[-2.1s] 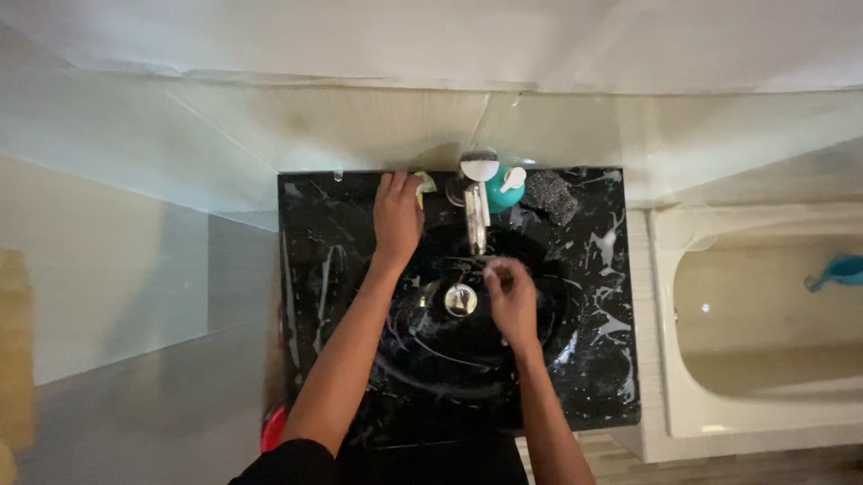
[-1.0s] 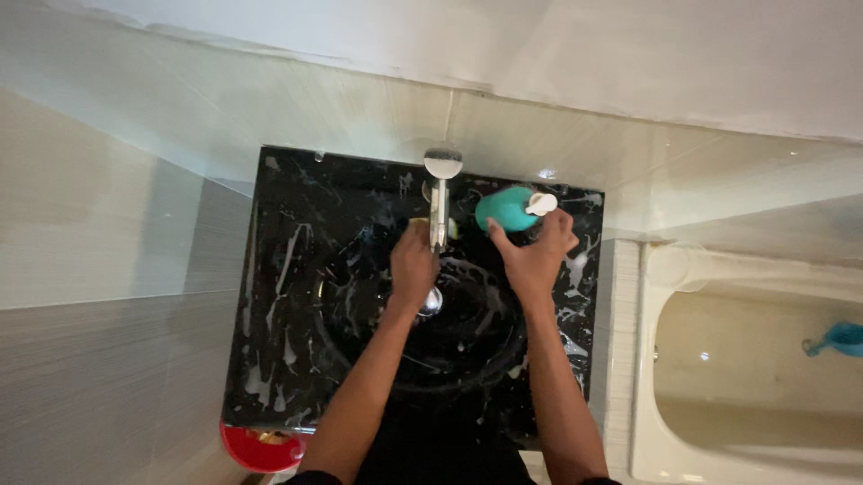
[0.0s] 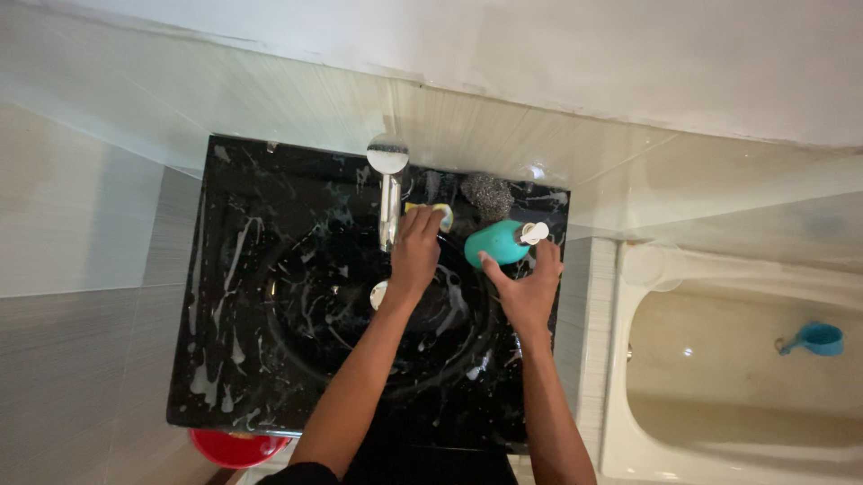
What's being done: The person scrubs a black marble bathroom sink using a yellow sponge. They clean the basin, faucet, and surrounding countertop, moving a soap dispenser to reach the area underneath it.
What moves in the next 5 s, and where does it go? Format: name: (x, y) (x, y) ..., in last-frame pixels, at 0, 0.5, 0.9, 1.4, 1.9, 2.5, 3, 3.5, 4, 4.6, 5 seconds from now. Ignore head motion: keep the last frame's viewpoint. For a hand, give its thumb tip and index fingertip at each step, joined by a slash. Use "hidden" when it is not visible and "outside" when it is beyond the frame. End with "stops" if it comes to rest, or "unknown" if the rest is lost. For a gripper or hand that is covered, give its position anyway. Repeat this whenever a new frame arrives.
yellow sponge: (437, 216) (431, 220) (381, 246) (371, 237) (420, 244) (484, 212) (511, 232) (540, 212) (546, 243) (531, 236) (469, 249)
teal soap dispenser: (500, 242) (482, 250) (449, 226) (426, 179) (432, 189) stops
steel wool scrubber: (487, 195) (487, 195) (487, 195) (487, 195) (498, 219) (537, 247) (574, 256) (590, 260) (599, 268) (589, 274) (537, 242)
left hand: (430, 233)/(442, 213) (421, 237)/(431, 218) (376, 250)/(379, 235) (367, 243)/(374, 229) (408, 255)/(416, 237) (470, 232)/(483, 211) (499, 245)/(510, 230) (528, 223)/(539, 212) (535, 256)/(548, 245) (518, 246)/(531, 235) (466, 255)/(466, 243)
right hand: (483, 259)/(521, 240) (465, 265)/(508, 240) (437, 242)/(478, 215) (420, 204)/(457, 169) (488, 235)/(509, 219) (527, 262)/(545, 245) (572, 262)/(586, 252) (591, 268)/(602, 259) (600, 274)/(610, 265) (585, 279)/(598, 267) (530, 264)/(542, 253)

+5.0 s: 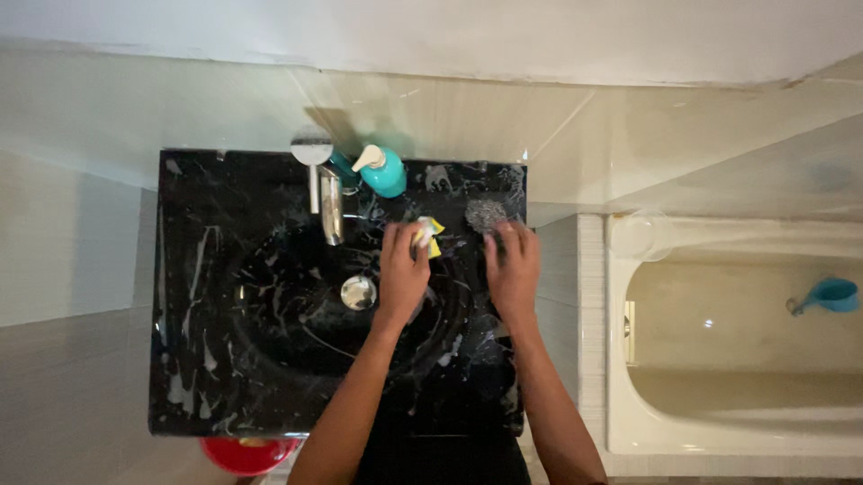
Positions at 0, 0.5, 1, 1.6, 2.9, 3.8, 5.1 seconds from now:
yellow sponge: (427, 234) (409, 237) (473, 263) (491, 256) (478, 250) (488, 209) (454, 321)
steel wool scrubber: (487, 217) (430, 187) (435, 206) stops
small white soap piece: hidden hidden hidden (451, 260) (428, 259) (439, 262) (416, 311)
left hand: (425, 240)/(424, 228) (410, 243)/(401, 228) (464, 268)/(462, 255) (456, 262)/(452, 254) (436, 257)/(431, 259) (444, 260)/(440, 254) (420, 310)/(416, 301)
right hand: (488, 241)/(497, 228) (430, 215)/(433, 198) (481, 269)/(499, 246) (489, 265)/(493, 255) (485, 263)/(479, 252) (489, 221)/(492, 215) (460, 328)/(459, 322)

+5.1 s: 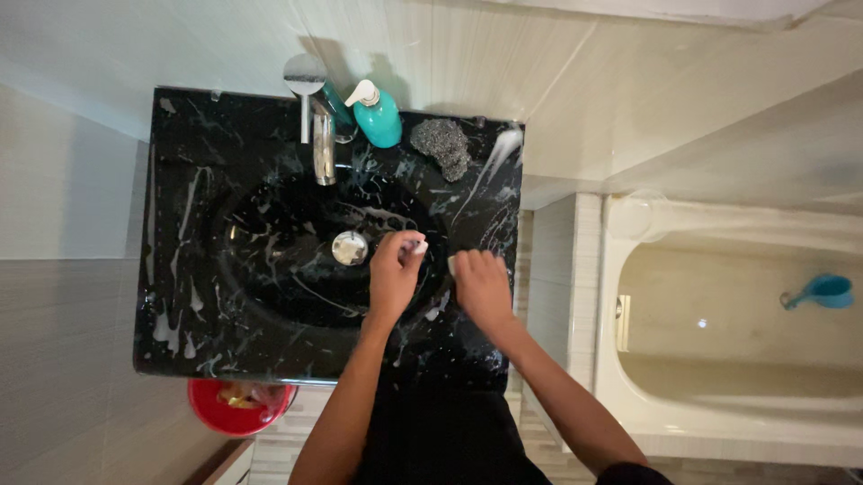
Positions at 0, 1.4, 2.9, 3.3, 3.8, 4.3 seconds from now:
yellow sponge: (456, 264) (450, 314) (482, 191) (528, 138) (469, 224) (491, 195)
small white soap piece: (419, 248) (401, 305) (429, 217) (424, 222) (419, 230) (419, 233)
left hand: (423, 247)/(419, 238) (405, 304)/(403, 297) (433, 216)/(431, 211) (429, 220)/(425, 215) (422, 228)/(419, 223) (422, 232)/(420, 225)
right hand: (461, 271)/(461, 266) (446, 329)/(454, 314) (494, 208)/(485, 194) (539, 147)/(538, 137) (479, 245)/(469, 231) (499, 209)/(492, 199)

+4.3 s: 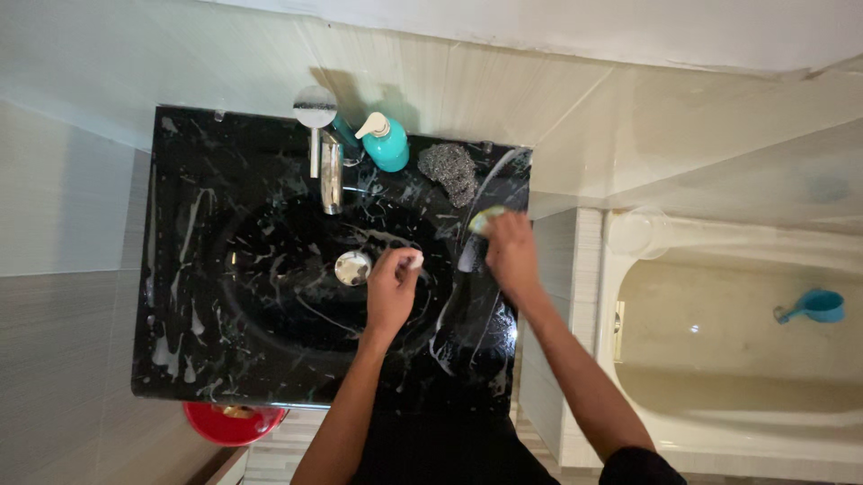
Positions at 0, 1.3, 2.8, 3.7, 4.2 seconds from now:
yellow sponge: (487, 221) (455, 300) (498, 179) (470, 231) (465, 245)
small white soap piece: (415, 261) (409, 297) (435, 256) (410, 267) (393, 308)
left hand: (419, 260)/(416, 253) (412, 294)/(411, 289) (437, 255)/(436, 250) (414, 265)/(411, 259) (396, 306)/(393, 299)
right hand: (495, 236)/(488, 225) (462, 316)/(458, 308) (509, 197)/(502, 183) (484, 251)/(476, 235) (471, 256)/(468, 252)

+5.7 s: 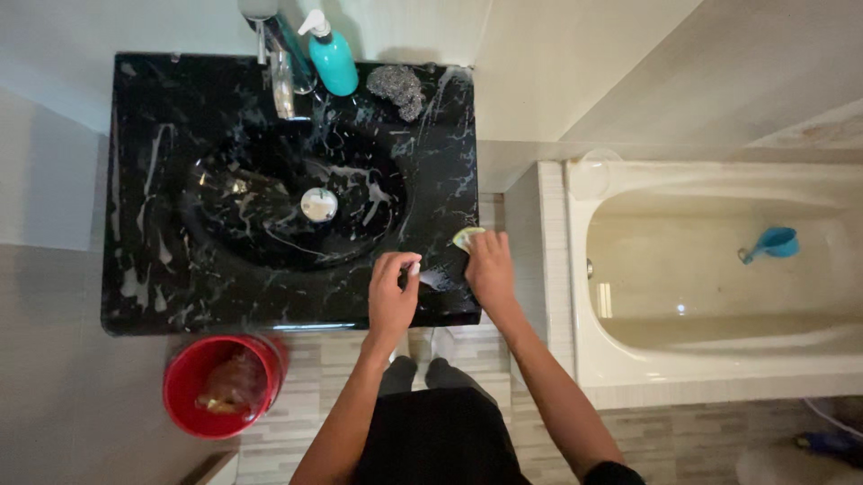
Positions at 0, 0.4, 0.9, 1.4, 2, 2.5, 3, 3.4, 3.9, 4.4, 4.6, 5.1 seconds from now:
yellow sponge: (468, 238) (431, 285) (431, 214) (447, 167) (442, 186) (466, 95) (428, 226) (459, 152) (445, 249) (450, 263) (451, 264) (461, 269)
small white soap piece: (414, 268) (405, 278) (405, 260) (395, 193) (395, 166) (392, 169) (389, 185) (395, 205) (424, 241) (452, 252) (462, 257) (485, 267)
left hand: (415, 266)/(415, 256) (406, 277)/(406, 269) (406, 259)/(405, 249) (397, 191)/(397, 182) (397, 164)/(398, 156) (395, 169)/(396, 159) (391, 184)/(391, 175) (398, 204)/(398, 194) (428, 242)/(426, 230) (453, 272)/(448, 252) (449, 277)/(448, 257) (460, 288)/(462, 260)
right hand: (476, 249)/(473, 242) (437, 298)/(432, 288) (440, 228)/(434, 217) (456, 179)/(453, 171) (449, 197)/(444, 188) (471, 109)/(467, 99) (440, 241)/(430, 227) (464, 161)/(466, 159) (450, 264)/(446, 252) (460, 266)/(459, 252) (461, 270)/(465, 251) (485, 269)/(481, 264)

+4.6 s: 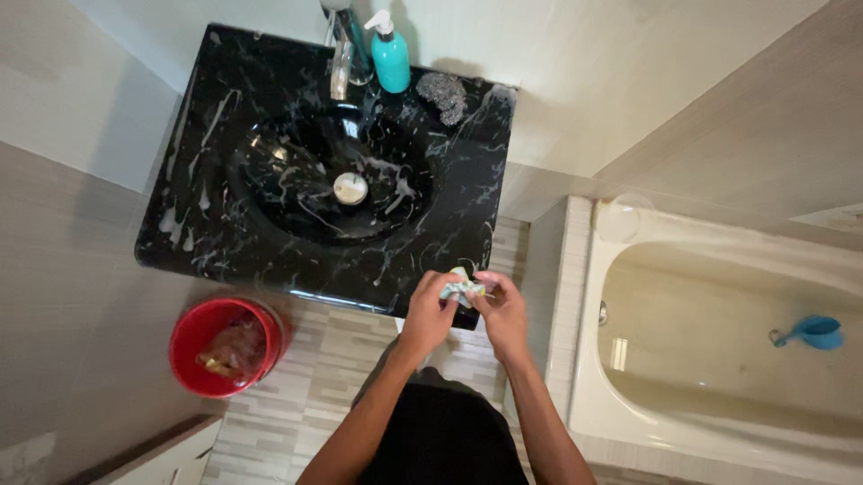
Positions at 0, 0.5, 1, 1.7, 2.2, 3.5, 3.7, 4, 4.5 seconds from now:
yellow sponge: (461, 287) (469, 292) (450, 276) (453, 277) (451, 264) (508, 133) (503, 154) (494, 204) (495, 208)
small white soap piece: (473, 282) (494, 297) (506, 293) (495, 297) (499, 283) (520, 223) (524, 220) (531, 221) (529, 252)
left hand: (456, 298)/(460, 279) (464, 311)/(472, 284) (450, 289)/(462, 276) (439, 292)/(458, 272) (439, 275)/(456, 262) (501, 146)/(511, 134) (491, 164)/(506, 152) (481, 216)/(499, 202) (483, 215)/(498, 203)
right hand: (469, 295)/(477, 277) (493, 299)/(491, 293) (503, 296)/(502, 290) (493, 301)/(492, 295) (497, 285)/(495, 282) (519, 224)/(516, 222) (522, 218)/(520, 218) (529, 221)/(526, 219) (526, 252)/(524, 249)

